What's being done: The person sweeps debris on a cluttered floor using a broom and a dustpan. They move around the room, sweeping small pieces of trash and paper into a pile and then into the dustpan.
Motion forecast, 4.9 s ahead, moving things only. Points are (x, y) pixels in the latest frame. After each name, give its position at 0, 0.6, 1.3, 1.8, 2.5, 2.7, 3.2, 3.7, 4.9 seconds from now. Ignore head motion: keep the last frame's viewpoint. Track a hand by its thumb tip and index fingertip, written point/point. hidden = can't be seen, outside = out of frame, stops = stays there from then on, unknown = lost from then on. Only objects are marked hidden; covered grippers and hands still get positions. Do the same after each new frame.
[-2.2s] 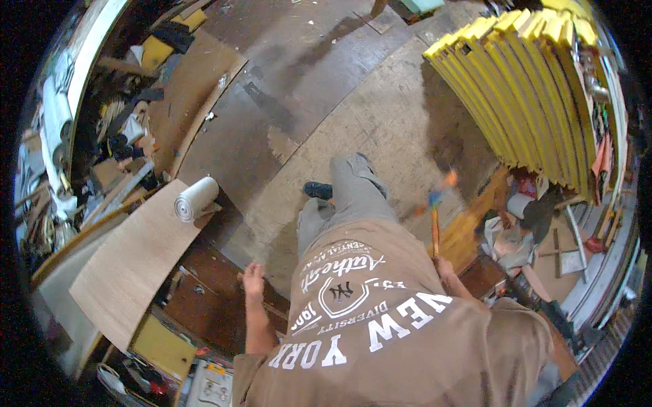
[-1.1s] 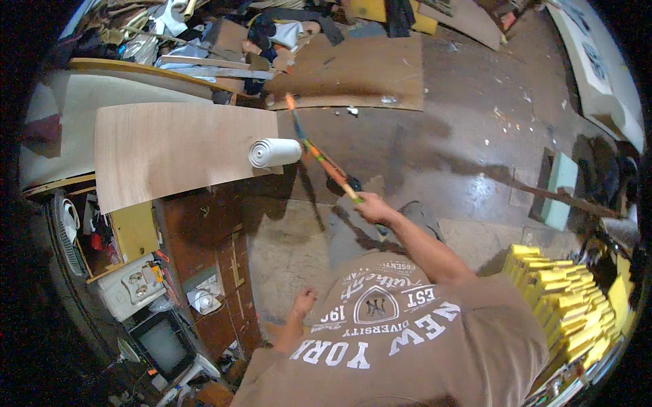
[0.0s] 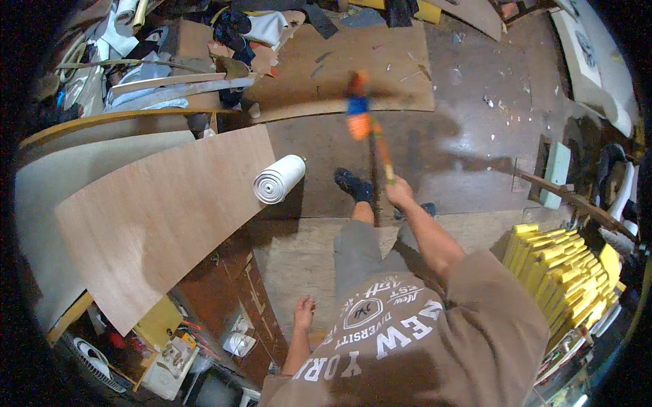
orange and blue broom: (375, 134) (385, 143) (256, 128) (304, 50) (354, 5) (418, 29) (377, 7) outside outside
left hand: (312, 301)/(310, 297) (297, 288)/(297, 286) (285, 274)/(284, 271) (291, 267)/(293, 264) (240, 197)/(241, 197) (222, 185)/(224, 185) (196, 107)/(198, 112) (231, 35)/(233, 36) (251, 44)/(250, 48)
right hand: (388, 184)/(390, 177) (430, 191)/(429, 182) (306, 151)/(303, 145) (345, 84)/(341, 80) (386, 34)/(384, 38) (410, 53)/(409, 57) (387, 32)/(387, 35) (363, 24)/(362, 26) (426, 28)/(418, 30)

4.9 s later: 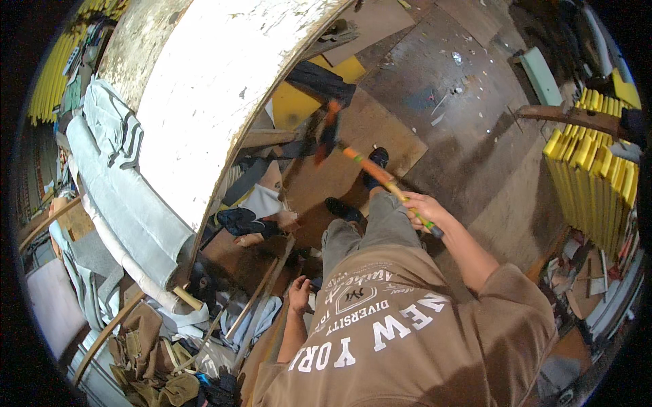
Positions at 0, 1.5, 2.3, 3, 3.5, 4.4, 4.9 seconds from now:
orange and blue broom: (362, 163) (351, 150) (414, 121) (412, 124) (452, 123) (450, 129) (458, 172)
left hand: (308, 281)/(305, 277) (294, 285)/(293, 282) (291, 263)/(288, 259) (289, 218)/(286, 214) (292, 181)/(289, 178) (316, 87)/(312, 87) (375, 93)/(367, 90)
right hand: (407, 204)/(399, 196) (366, 178)/(365, 174) (427, 151)/(428, 147) (434, 163)/(435, 159) (455, 212)/(457, 199) (423, 161)/(421, 158) (414, 183)/(422, 186)

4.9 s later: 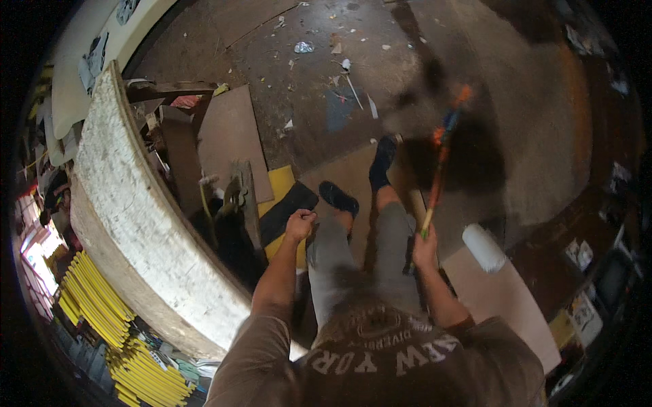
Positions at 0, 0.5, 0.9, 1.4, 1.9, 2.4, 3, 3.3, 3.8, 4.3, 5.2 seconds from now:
orange and blue broom: (441, 163) (444, 136) (444, 130) (438, 137) (397, 128) (428, 106) (344, 114) (382, 50) (484, 73) (422, 4) (474, 7)
blue-gray fabric scrap: (338, 109) (338, 106) (337, 103) (323, 103) (266, 160) (485, 354) (314, 362) hidden (281, 260) (270, 218) (253, 165)
left hand: (314, 215)/(309, 214) (341, 132)/(324, 134) (338, 123)/(330, 126) (311, 124)/(307, 116) (266, 184)/(266, 163) unknown
right hand: (421, 234)/(430, 220) (436, 229)/(445, 227) (435, 230)/(441, 230) (432, 219)/(433, 213) (410, 172)/(408, 170) (483, 188)/(478, 173) (360, 132)/(366, 138) (457, 126)/(456, 130) (459, 87)/(458, 84) (473, 67)/(466, 66) (488, 52)/(490, 54)

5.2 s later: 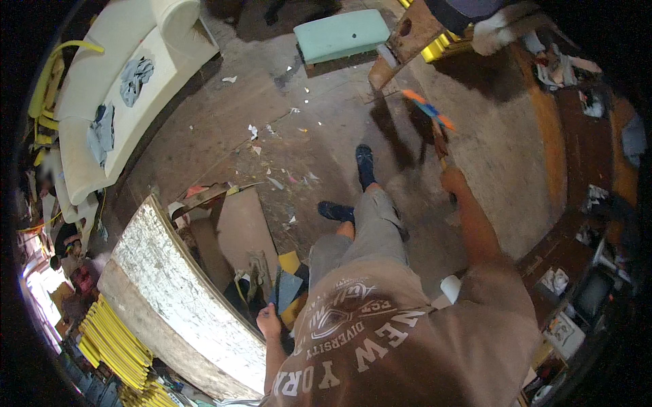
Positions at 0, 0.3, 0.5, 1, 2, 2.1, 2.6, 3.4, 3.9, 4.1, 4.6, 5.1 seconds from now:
orange and blue broom: (436, 130) (367, 128) (373, 104) (370, 84) (296, 138) (302, 202) (282, 215) (303, 273) (231, 178) (253, 200) (246, 153) (239, 159)
blue-gray fabric scrap: (285, 290) (288, 298) (294, 287) (307, 285) (360, 305) (387, 305) (407, 298) (413, 309) (414, 298) (402, 297) (350, 280) (323, 281)
left hand: (271, 304)/(271, 310) (274, 305)/(276, 313) (281, 297)/(285, 305) (290, 296)/(293, 304) (364, 321)/(372, 324) (384, 317)/(393, 320) (413, 317)/(422, 317) (411, 319)/(419, 319) (415, 310)/(424, 309) (402, 309)/(411, 308) (345, 295)/(356, 294) (324, 297)/(335, 298)
right hand: (441, 177)/(444, 175) (397, 164)/(399, 163) (399, 153)/(402, 150) (392, 129)/(395, 125) (370, 152)/(363, 145) (389, 181)/(380, 177) (306, 200)/(311, 194) (318, 245)/(321, 244) (260, 165)/(262, 163) (285, 169)/(286, 166) (300, 125)/(298, 123) (286, 114)/(286, 114)

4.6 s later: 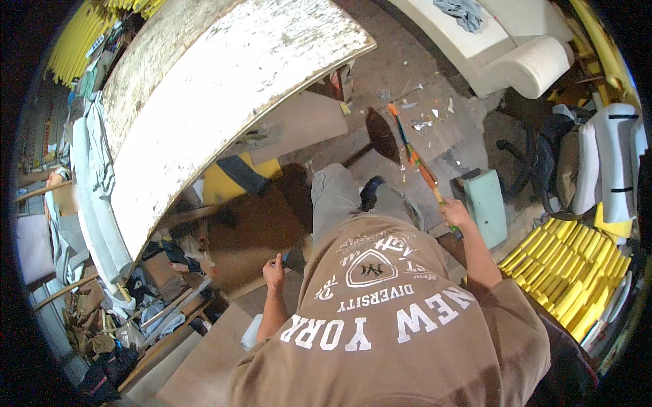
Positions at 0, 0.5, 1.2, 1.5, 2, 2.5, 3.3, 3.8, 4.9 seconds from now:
orange and blue broom: (414, 158) (411, 152) (404, 83) (411, 114) (401, 91) (452, 218) (414, 108) (395, 134) (464, 131)
blue-gray fabric scrap: (292, 257) (289, 233) (302, 302) (305, 273) (299, 275) (301, 197) (363, 90) (388, 58) (387, 62)
left hand: (278, 256)/(278, 264) (275, 239)/(274, 247) (290, 301)/(290, 311) (291, 283)/(291, 292) (284, 281)/(284, 291) (286, 203)/(280, 211) (348, 91)/(347, 83) (374, 64)/(374, 58) (374, 64)/(371, 58)
right hand: (440, 212)/(439, 207) (451, 203)/(448, 199) (422, 109)/(425, 112) (444, 143)/(442, 146) (421, 124)/(420, 127) (447, 248)/(442, 251) (395, 139)/(391, 137) (370, 140)/(368, 142) (437, 162)/(435, 160)

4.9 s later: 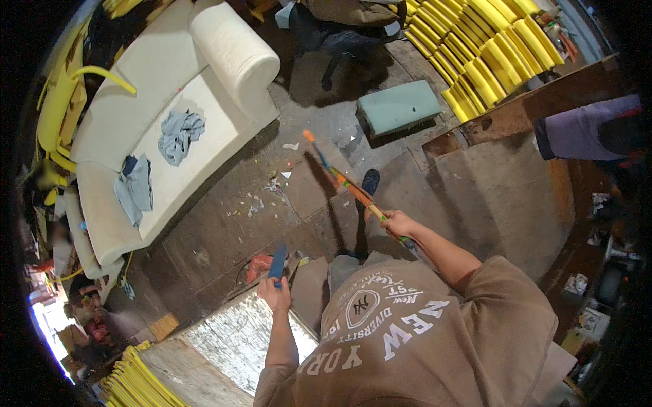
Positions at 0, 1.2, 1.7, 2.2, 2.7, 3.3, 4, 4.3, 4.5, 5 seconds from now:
orange and blue broom: (344, 181) (378, 74) (314, 100) (285, 123) (295, 142) (312, 130) (318, 125) (318, 123) (317, 125) (351, 114)
blue-gray fabric scrap: (278, 265) (279, 205) (263, 162) (282, 152) (290, 167) (304, 148) (309, 146) (308, 144) (308, 144) (336, 135)
mint green padded stool: (398, 107) (398, 107) (398, 107) (398, 107) (398, 107) (407, 98) (462, 109) (470, 116) (464, 123) (462, 110)
left hand: (284, 279)/(277, 282) (261, 202)/(256, 213) (258, 146)/(256, 161) (274, 135)/(274, 143) (287, 158)/(282, 163) (306, 143)/(300, 148) (308, 138)/(302, 143) (307, 136)/(300, 141) (307, 137)/(300, 142) (331, 125)/(323, 130)
right hand: (382, 222)/(378, 218) (369, 97)/(367, 100) (333, 125)/(334, 131) (322, 130)/(320, 138) (401, 122)/(400, 130) (413, 117)/(403, 121) (465, 135)/(460, 134) (471, 140)/(467, 140) (463, 148)/(458, 145) (404, 120)/(400, 121)

